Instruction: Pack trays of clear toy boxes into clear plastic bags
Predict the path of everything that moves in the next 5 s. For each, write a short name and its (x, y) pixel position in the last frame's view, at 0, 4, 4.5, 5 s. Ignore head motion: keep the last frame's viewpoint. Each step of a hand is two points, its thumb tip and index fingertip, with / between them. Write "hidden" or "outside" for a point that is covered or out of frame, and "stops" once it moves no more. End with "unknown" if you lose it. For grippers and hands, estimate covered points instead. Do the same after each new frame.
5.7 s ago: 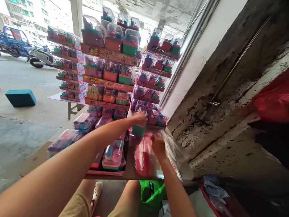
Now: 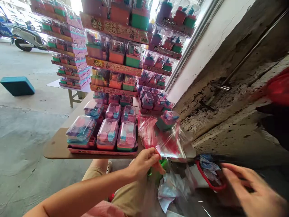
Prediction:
clear plastic bag: (174, 187) (141, 98) (113, 117) (109, 128)
left hand: (164, 155)/(160, 161) (108, 91)/(108, 92) (89, 96)/(90, 95) (83, 113)/(76, 119)

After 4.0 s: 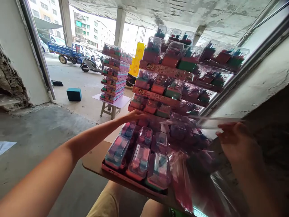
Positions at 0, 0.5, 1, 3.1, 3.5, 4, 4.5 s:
clear plastic bag: (181, 133) (151, 147) (144, 157) (146, 147) (147, 145) (146, 147) (147, 148)
left hand: (146, 116)/(145, 116) (128, 117)/(127, 115) (124, 134)/(115, 137) (128, 125)/(128, 116) (136, 136)/(137, 126) (139, 144)/(141, 133) (138, 144)/(140, 133)
right hand: (234, 121)/(233, 126) (186, 171)/(181, 173) (173, 187)/(167, 190) (172, 141)/(168, 143) (165, 133)/(166, 135) (165, 133)/(165, 130) (172, 154)/(172, 152)

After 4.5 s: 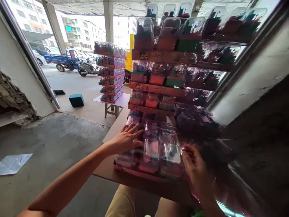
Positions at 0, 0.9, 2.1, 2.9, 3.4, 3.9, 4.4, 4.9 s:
green toy box with clear lid: hidden (223, 148) (166, 120) (167, 122) stops
clear plastic bag: (154, 146) (157, 148) (154, 152) (155, 149) (153, 150) (151, 155) (150, 158) (151, 159)
left hand: (143, 144)/(144, 131) (156, 171)/(164, 151) (156, 174)/(163, 155) (155, 174)/(163, 156) (121, 153)/(116, 140) (119, 167)/(118, 163) (120, 168)/(118, 168) (120, 167)/(129, 174)
right hand: (183, 151)/(182, 148) (232, 141)/(232, 138) (182, 119)/(184, 112) (172, 123)/(171, 125) (193, 147)/(188, 150) (180, 183)/(179, 184) (182, 191)/(181, 188) (187, 191)/(185, 193)

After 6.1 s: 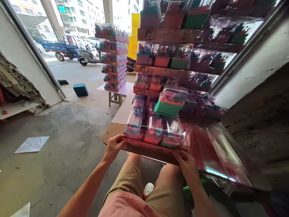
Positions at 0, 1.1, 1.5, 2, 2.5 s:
left hand: (129, 140)/(128, 139) (128, 140)/(127, 142) (127, 140)/(126, 139) (126, 138)/(126, 138) (123, 135)/(125, 136)
right hand: (173, 151)/(173, 154) (171, 149)/(172, 152) (171, 149)/(171, 152) (172, 150)/(176, 151) (167, 151)/(176, 146)

